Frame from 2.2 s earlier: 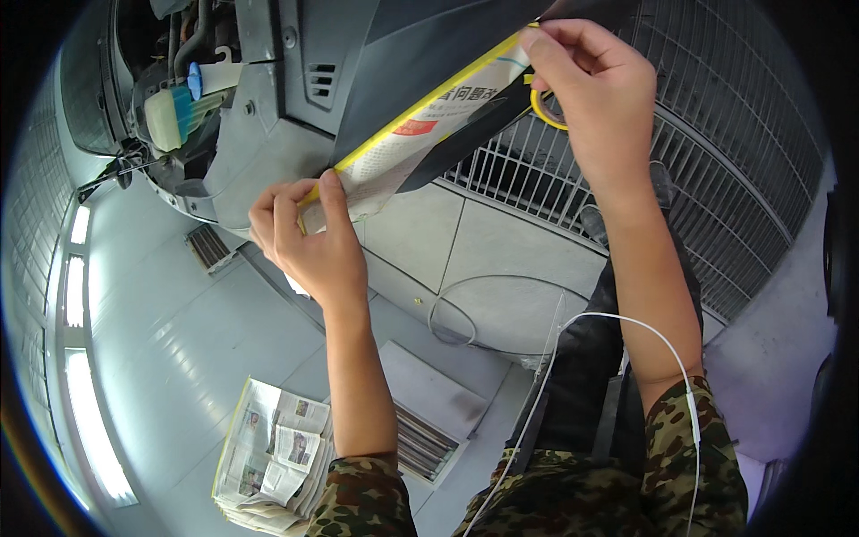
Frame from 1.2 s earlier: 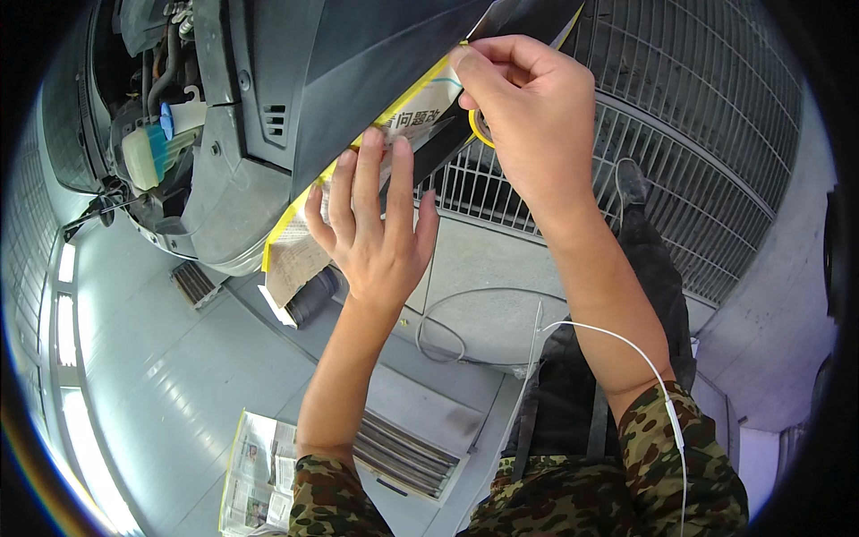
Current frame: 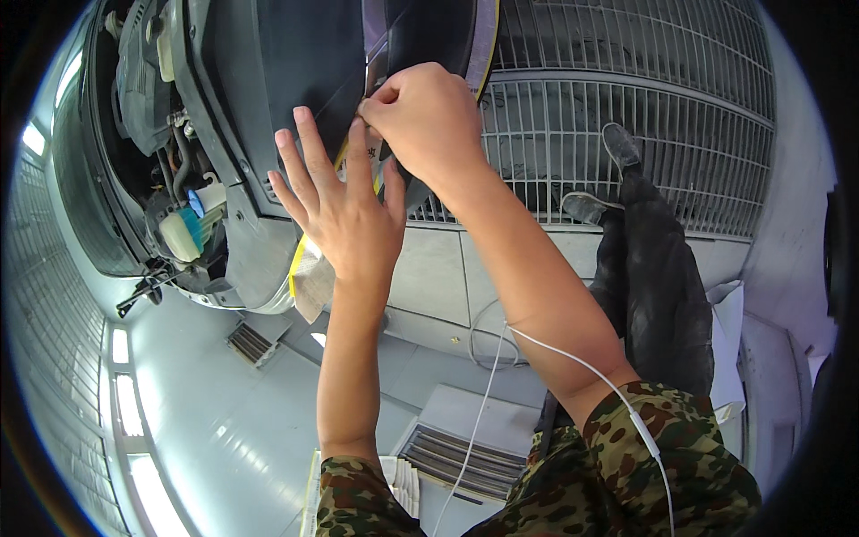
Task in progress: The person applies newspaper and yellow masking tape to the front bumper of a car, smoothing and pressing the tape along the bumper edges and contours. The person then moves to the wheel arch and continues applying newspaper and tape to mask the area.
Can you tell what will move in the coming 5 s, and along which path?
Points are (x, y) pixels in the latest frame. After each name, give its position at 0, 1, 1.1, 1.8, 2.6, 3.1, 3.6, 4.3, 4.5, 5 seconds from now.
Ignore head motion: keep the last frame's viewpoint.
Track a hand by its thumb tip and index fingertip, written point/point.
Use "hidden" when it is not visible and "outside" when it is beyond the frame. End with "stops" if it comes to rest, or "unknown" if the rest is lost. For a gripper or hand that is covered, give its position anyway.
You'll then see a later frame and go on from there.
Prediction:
newspaper sheet edged with yellow tape: (333, 208) (345, 181) (347, 181) (352, 189) (353, 184) (355, 201) (348, 202) (327, 211) (333, 210) (342, 210)
roll of yellow masking tape: hidden hidden hidden hidden hidden hidden hidden (507, 176) (521, 178) (554, 171)
left hand: (386, 162)/(361, 121) (390, 163)/(359, 115) (389, 157)/(359, 110) (375, 162)/(356, 109) (389, 178)/(352, 112) (388, 153)/(350, 128) (361, 158)/(343, 113) (432, 158)/(355, 110) (441, 157)/(355, 116) (433, 159)/(397, 133)
right hand: (374, 107)/(380, 114) (380, 106)/(383, 99) (373, 107)/(376, 99) (361, 106)/(368, 98) (392, 101)/(393, 95) (416, 110)/(417, 104) (456, 112)/(455, 106) (482, 138)/(483, 134) (496, 143)/(496, 139) (518, 125)/(522, 122)

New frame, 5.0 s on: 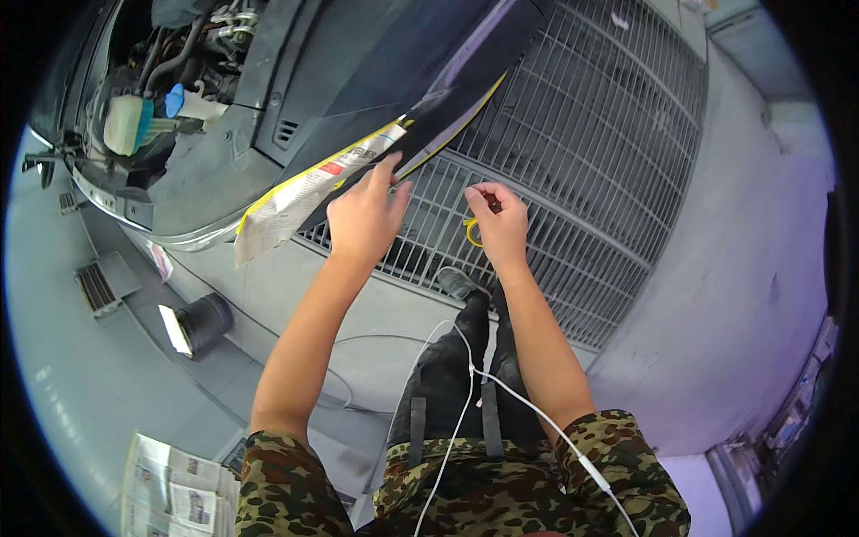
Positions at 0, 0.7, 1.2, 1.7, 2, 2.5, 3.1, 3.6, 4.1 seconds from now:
newspaper sheet edged with yellow tape: (311, 185) (316, 186) (301, 196) (297, 197) (294, 196) (293, 198) (312, 186) stops
roll of yellow masking tape: (476, 232) (427, 205) (383, 182) (375, 187) (359, 177) (333, 160) (303, 141) (333, 124) hidden
left hand: (403, 185)/(390, 153) (339, 153)/(366, 155) (323, 159)/(350, 155) (313, 169)/(337, 169) (299, 177)/(324, 175) (298, 173)/(321, 174) (303, 165)/(324, 170) (306, 162)/(318, 170) (306, 168)/(320, 176)
right hand: (468, 191)/(469, 191) (399, 152)/(364, 143) (362, 157)/(332, 153) (340, 172)/(317, 164) (337, 171)/(318, 168) (332, 169)/(315, 168) (280, 173)/(276, 166) (303, 154)/(297, 142) (313, 153)/(311, 144)

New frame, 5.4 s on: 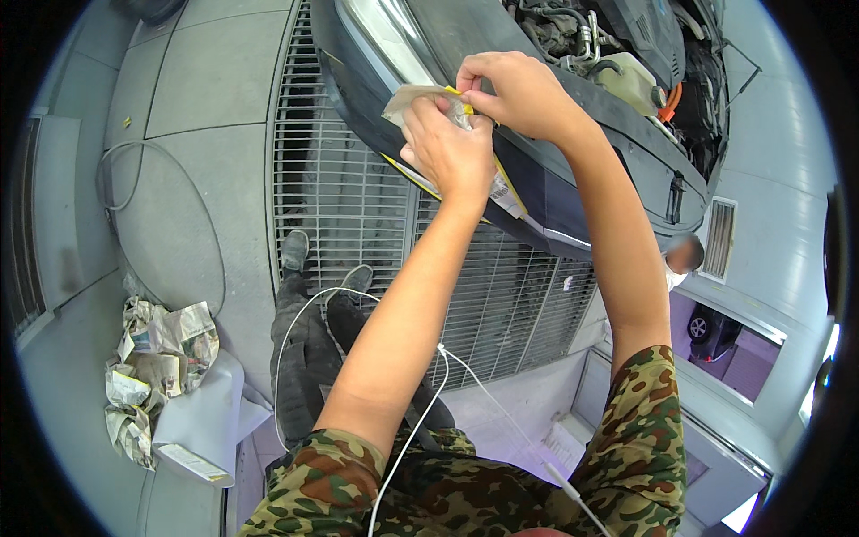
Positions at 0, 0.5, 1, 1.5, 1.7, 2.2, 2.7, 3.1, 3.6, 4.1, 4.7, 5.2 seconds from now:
newspaper sheet edged with yellow tape: (459, 141) (461, 138) (458, 140) (457, 141) (462, 145) (457, 139) (458, 136) (451, 129) (450, 136) (443, 130) (429, 125) (412, 129)
roll of yellow masking tape: hidden hidden hidden hidden hidden hidden hidden hidden hidden (467, 327) (429, 347) (402, 381)
left hand: (476, 113)/(440, 106) (471, 120)/(440, 100) (476, 138)/(440, 113) (475, 150)/(450, 124) (462, 124)/(441, 110) (461, 119)/(441, 88) (461, 118)/(450, 73) (445, 76)/(437, 26) (453, 112)/(470, 73) (383, 166)/(380, 157) (437, 193)/(476, 183) (438, 202)/(484, 204)
right hand: (468, 96)/(467, 90) (467, 90)/(462, 85) (459, 91)/(462, 85) (459, 91)/(460, 86) (460, 90)/(458, 85) (458, 93)/(458, 86) (482, 124)/(493, 123) (450, 180)/(456, 157) (443, 172)/(461, 128) (473, 292)/(471, 283) (436, 316)/(434, 308) (416, 354)/(412, 348)

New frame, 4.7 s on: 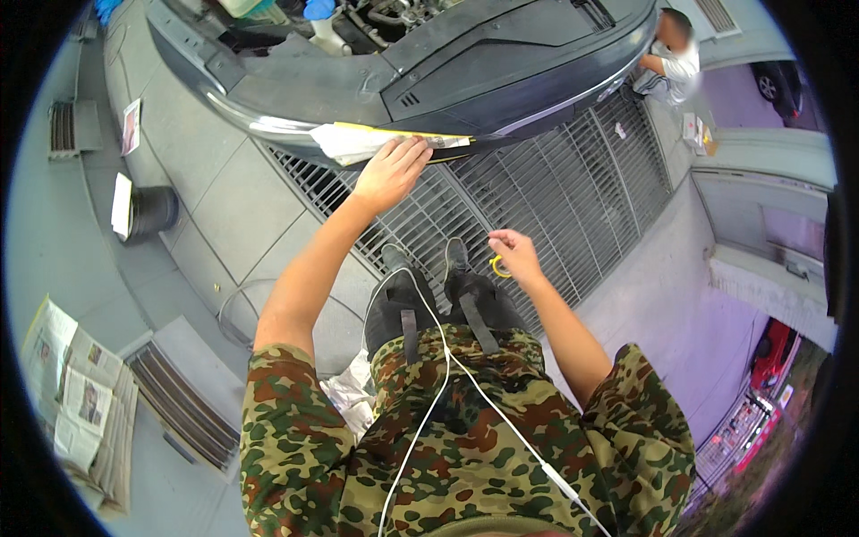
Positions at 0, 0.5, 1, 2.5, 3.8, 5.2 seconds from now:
newspaper sheet edged with yellow tape: (376, 141) (376, 146) (346, 152) (369, 80) stops
roll of yellow masking tape: (502, 266) (502, 302) (572, 345) hidden hidden hidden
left hand: (413, 173)/(427, 148) (428, 173)/(453, 149) (414, 242)/(403, 240) (412, 126)/(432, 116) (416, 132)/(434, 122) (339, 143)/(301, 116)
right hand: (489, 241)/(487, 237) (498, 277)/(496, 274) (548, 336)/(561, 345) (463, 129)/(451, 130) (471, 128)/(457, 124) (459, 128)/(464, 123)

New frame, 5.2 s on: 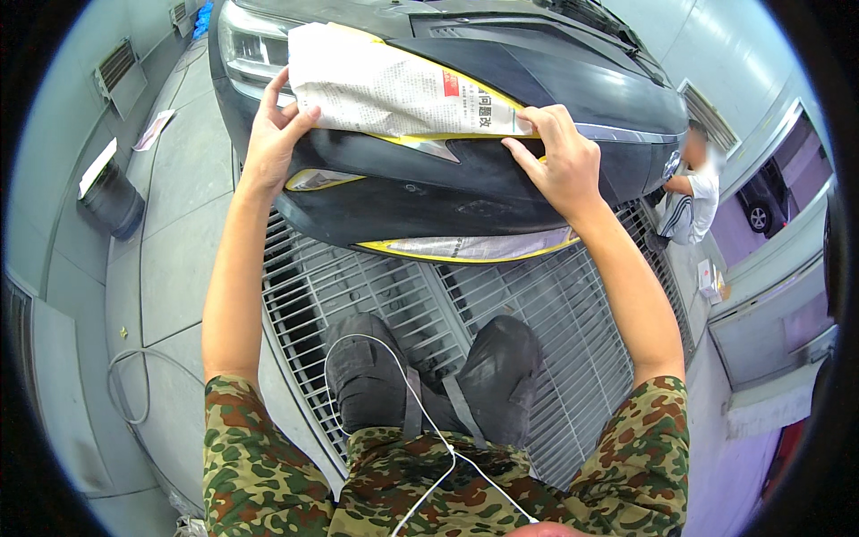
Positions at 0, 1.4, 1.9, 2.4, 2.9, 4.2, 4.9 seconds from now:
left hand: (320, 107)/(293, 71) (404, 148)/(434, 104) (424, 137)/(442, 120) (423, 145)/(455, 123) (412, 154)/(442, 127) (449, 197)/(460, 152) (380, 137)/(391, 122)
right hand: (509, 141)/(523, 114) (509, 136)/(506, 125) (511, 136)/(494, 123) (509, 139)/(489, 129) (530, 150)/(511, 131) (491, 150)/(477, 130) (440, 144)/(416, 128)

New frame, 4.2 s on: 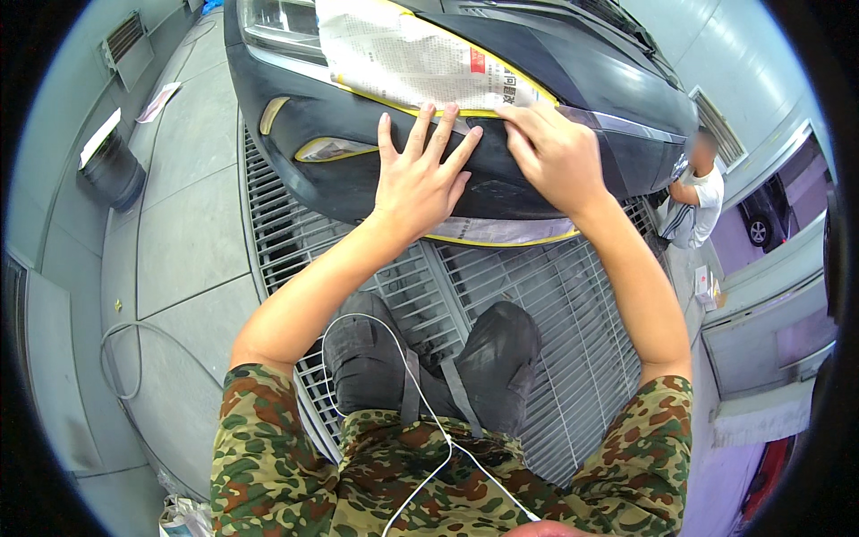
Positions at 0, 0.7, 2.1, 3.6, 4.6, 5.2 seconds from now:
left hand: (463, 176)/(478, 132) (398, 110)/(412, 96) (356, 101)/(375, 84) (356, 78)/(339, 71) (424, 157)/(429, 102) (420, 156)/(413, 111)
right hand: (512, 131)/(499, 110) (459, 122)/(437, 104) (455, 123)/(417, 104) (425, 114)/(392, 97) (499, 129)/(462, 110) (468, 95)/(451, 86)

